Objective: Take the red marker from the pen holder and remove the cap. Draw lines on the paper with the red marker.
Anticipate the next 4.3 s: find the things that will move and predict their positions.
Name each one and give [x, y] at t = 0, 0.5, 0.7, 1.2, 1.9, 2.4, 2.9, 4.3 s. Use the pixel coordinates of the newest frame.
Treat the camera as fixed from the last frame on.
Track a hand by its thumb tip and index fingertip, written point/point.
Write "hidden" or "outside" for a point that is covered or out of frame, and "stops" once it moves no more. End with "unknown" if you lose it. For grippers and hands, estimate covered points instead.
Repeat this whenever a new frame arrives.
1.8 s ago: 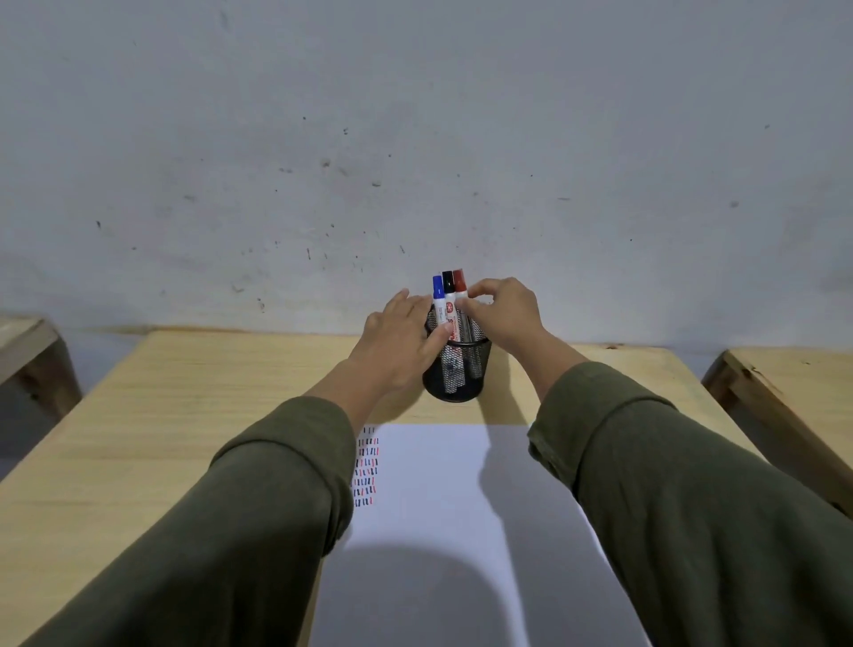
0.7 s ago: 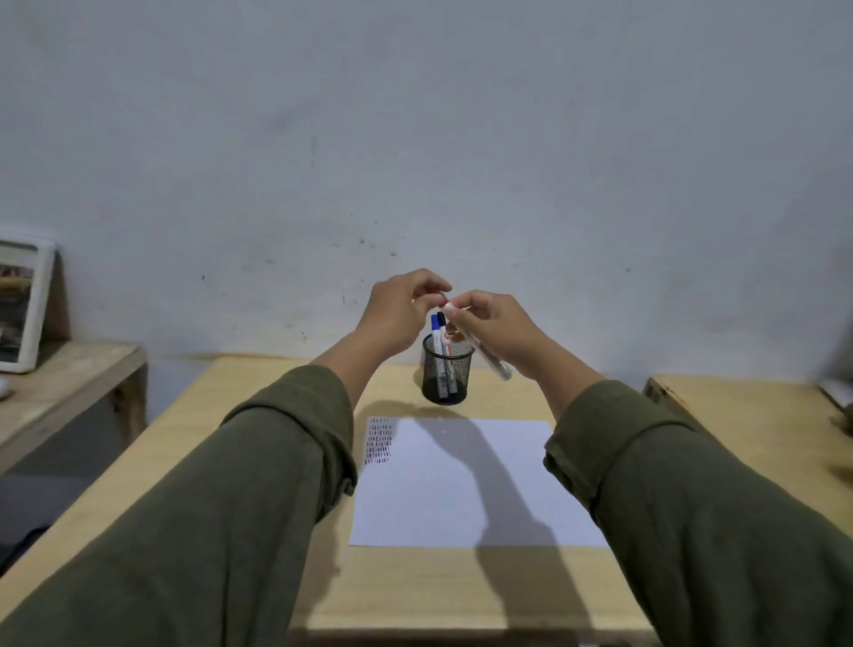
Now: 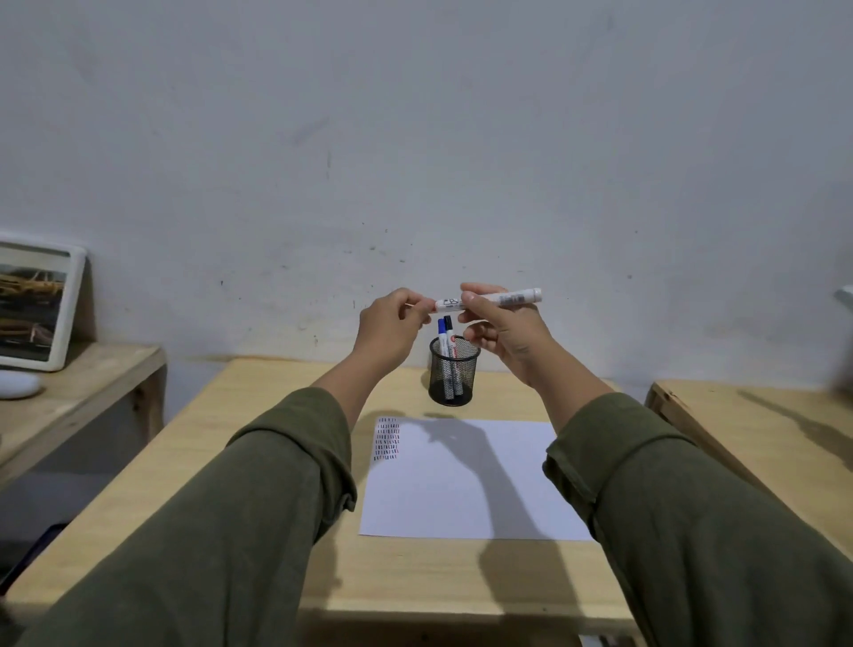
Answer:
red marker: [485, 300] [494, 308] [488, 320] [460, 352] [444, 392] [444, 426] [421, 440] [435, 433]
red marker cap: [429, 307] [438, 314] [430, 327] [395, 375] [352, 434] [354, 436] [354, 436] hidden
left hand: [427, 297]/[431, 305] [429, 304]/[440, 313] [424, 314]/[435, 333] [381, 372]/[374, 374] [358, 437]/[357, 435] [377, 470]/[343, 429] [377, 471]/[339, 427] [359, 430]/[364, 414]
right hand: [462, 297]/[460, 288] [469, 304]/[462, 305] [461, 322]/[455, 318] [438, 357]/[430, 349] [425, 395]/[417, 390] [422, 421]/[417, 423] [395, 444]/[396, 447] [407, 428]/[409, 429]

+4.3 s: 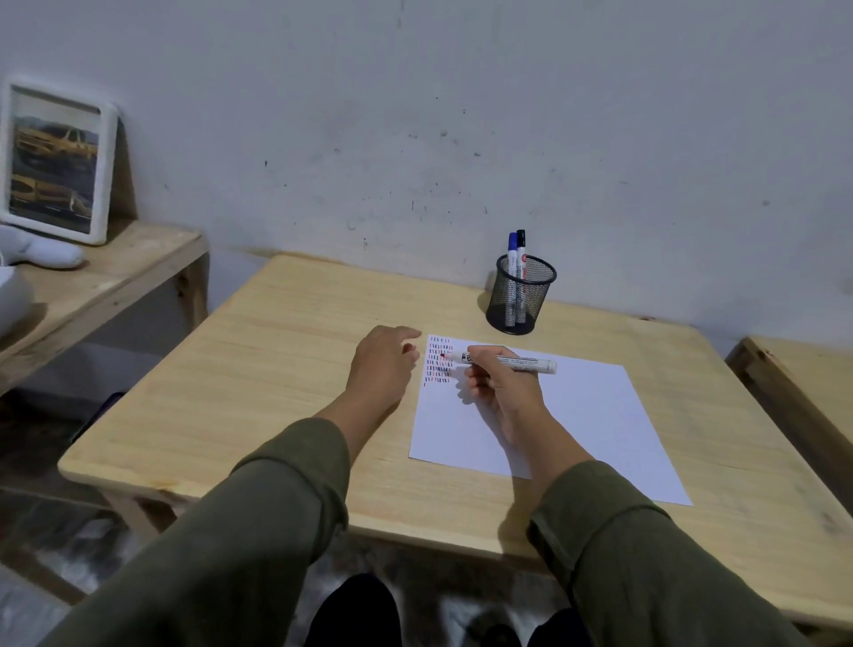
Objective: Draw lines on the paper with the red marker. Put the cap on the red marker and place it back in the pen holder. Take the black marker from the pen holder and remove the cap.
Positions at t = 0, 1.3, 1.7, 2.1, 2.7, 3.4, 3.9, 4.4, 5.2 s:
red marker: [500, 363] [597, 268] [630, 259] [606, 259] [561, 250] [538, 252] [535, 267] [531, 271] [526, 277]
red marker cap: hidden [508, 269] [542, 255] [547, 232] [552, 204] [538, 224] [534, 242] [529, 242] [521, 242]
black marker: [520, 276] [520, 276] [520, 276] [520, 276] [520, 276] [520, 276] [520, 276] [527, 274] [577, 222]
black marker cap: [521, 237] [521, 237] [521, 237] [521, 237] [521, 237] [521, 237] [521, 237] [529, 241] [551, 180]
left hand: [411, 348]/[417, 331] [499, 256]/[516, 259] [541, 246]/[550, 248] [520, 256]/[522, 236] [514, 224]/[511, 216] [515, 265]/[501, 247] [515, 266]/[503, 249] [517, 265]/[503, 249] [552, 163]/[555, 152]
right hand: [468, 353]/[470, 355] [546, 267]/[548, 269] [573, 252]/[576, 256] [575, 255]/[559, 247] [548, 258]/[557, 224] [529, 259]/[532, 209] [525, 268]/[528, 225] [521, 261]/[525, 229] [556, 199]/[591, 143]

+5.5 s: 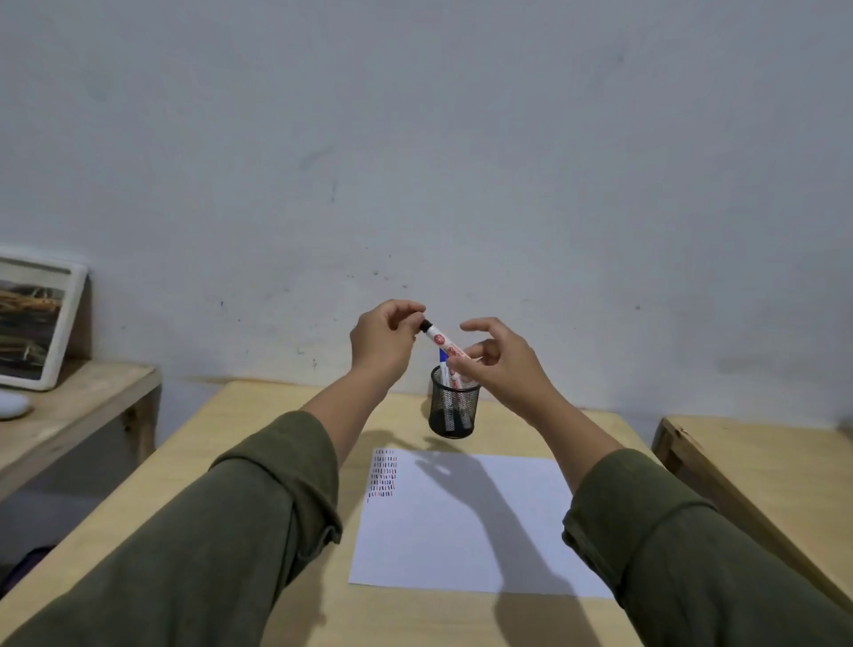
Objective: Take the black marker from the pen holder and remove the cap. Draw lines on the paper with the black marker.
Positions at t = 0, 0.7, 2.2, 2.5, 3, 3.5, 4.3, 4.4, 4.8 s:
black marker: [450, 350] [503, 342] [468, 406] [462, 441] [445, 467] [426, 479] stops
black marker cap: [424, 324] [443, 343] [356, 427] [350, 450] [342, 485] stops
left hand: [416, 313]/[425, 308] [440, 328]/[440, 343] [353, 407]/[349, 423] [344, 469]/[343, 474] [364, 499]/[335, 468] [366, 510]/[338, 479] stops
right hand: [448, 360]/[459, 328] [483, 327]/[473, 324] [440, 402]/[429, 391] [433, 437]/[422, 430] [409, 469]/[404, 470] [388, 492]/[388, 490] stops

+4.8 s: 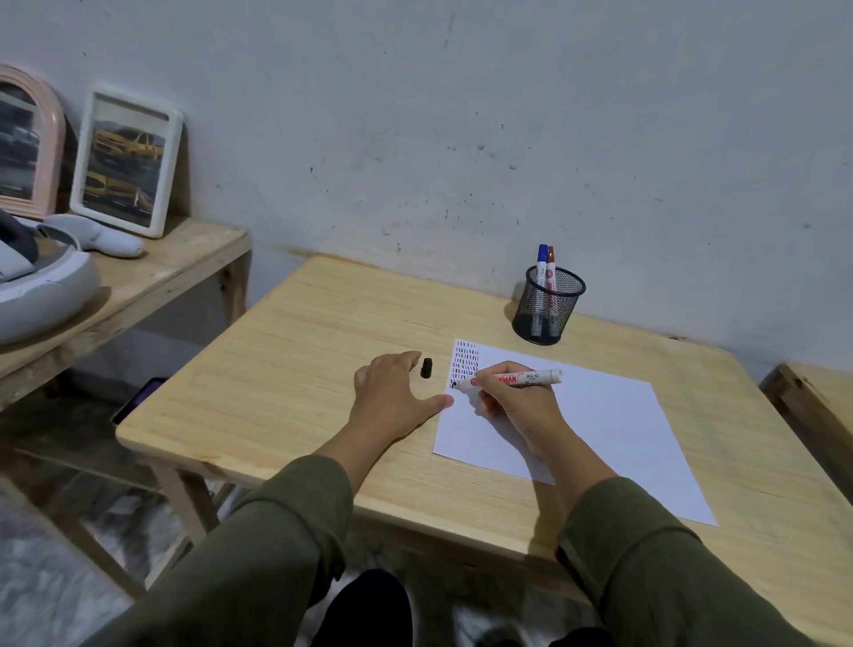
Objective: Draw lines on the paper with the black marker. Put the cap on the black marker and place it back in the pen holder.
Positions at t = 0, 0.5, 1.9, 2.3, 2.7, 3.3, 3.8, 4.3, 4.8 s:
black marker: [510, 380] [535, 364] [620, 310] [573, 286] [573, 304] [588, 234] [560, 271] [551, 292] [545, 293]
black marker cap: [426, 367] [438, 355] [545, 298] [534, 269] [563, 247] [598, 193] [566, 231] [556, 252] [545, 252]
left hand: [450, 391]/[423, 355] [435, 347]/[448, 341] [541, 290]/[544, 290] [521, 261]/[525, 252] [558, 242]/[561, 232] [546, 270]/[530, 247] [544, 281]/[532, 262] stops
right hand: [475, 382]/[476, 380] [497, 363]/[501, 342] [573, 299]/[583, 303] [602, 282]/[562, 273] [575, 290]/[569, 268] [584, 236]/[601, 171] [557, 266]/[561, 219] [552, 277]/[550, 239] [547, 268]/[545, 243]

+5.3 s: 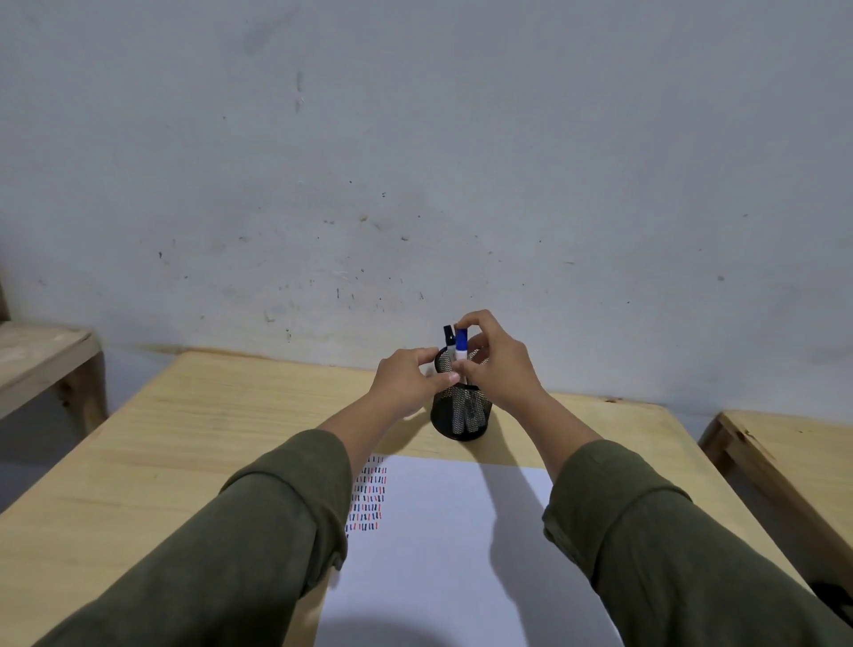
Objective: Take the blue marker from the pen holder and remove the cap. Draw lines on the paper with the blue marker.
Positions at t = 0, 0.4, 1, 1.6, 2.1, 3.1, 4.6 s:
blue marker: [464, 378] [475, 348] [462, 395] [517, 459] [518, 445] [490, 455] [434, 512]
blue marker cap: [461, 339] [485, 298] [419, 319] [410, 400] [420, 390] [394, 404] [298, 500]
left hand: [457, 373]/[444, 348] [450, 334]/[436, 315] [424, 312]/[433, 300] [401, 374]/[413, 389] [401, 386]/[420, 384] [374, 369]/[398, 405] [319, 515]/[305, 479]
right hand: [457, 363]/[457, 331] [479, 318]/[503, 266] [449, 371]/[476, 316] [470, 408]/[466, 394] [470, 395]/[452, 396] [450, 409]/[432, 412] [424, 465]/[405, 465]

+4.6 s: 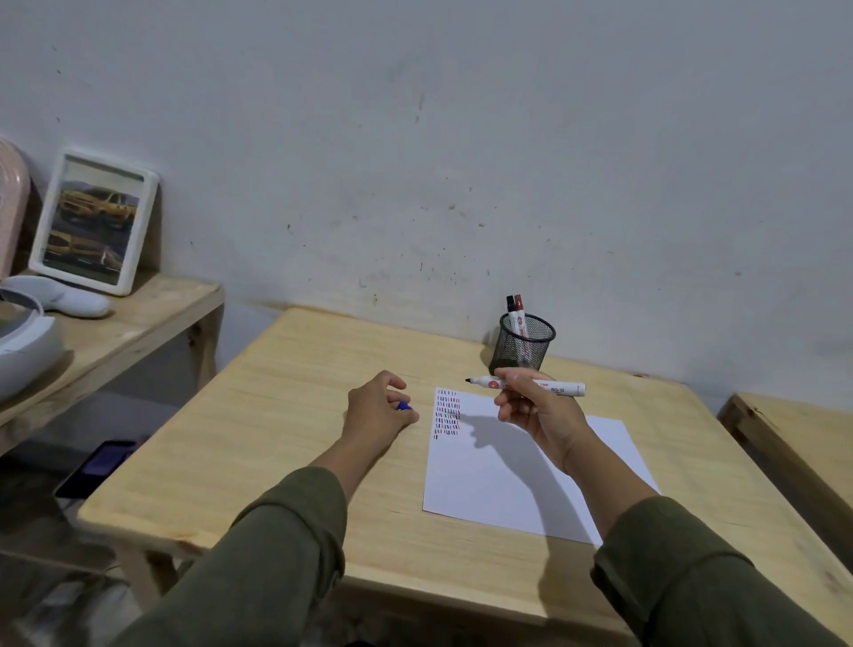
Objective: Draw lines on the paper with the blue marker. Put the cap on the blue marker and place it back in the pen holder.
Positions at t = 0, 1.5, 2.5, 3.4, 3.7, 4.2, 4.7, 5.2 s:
blue marker: [528, 386] [517, 400] [494, 425] [507, 418] [516, 398] [550, 355] [566, 349] [573, 348]
blue marker cap: [403, 406] [417, 399] [417, 399] [417, 399] [418, 392] [463, 347] [494, 345] [512, 341]
left hand: [418, 416]/[407, 392] [437, 420]/[408, 375] [442, 452]/[397, 386] [419, 406]/[418, 371] [416, 395]/[427, 390] [450, 347]/[457, 340] [483, 342]/[489, 339] [503, 335]/[510, 335]
right hand: [506, 377]/[493, 376] [495, 393]/[483, 387] [464, 420]/[462, 426] [478, 412]/[473, 412] [490, 392]/[482, 389] [519, 347]/[514, 345] [533, 343]/[530, 343] [541, 336]/[542, 340]

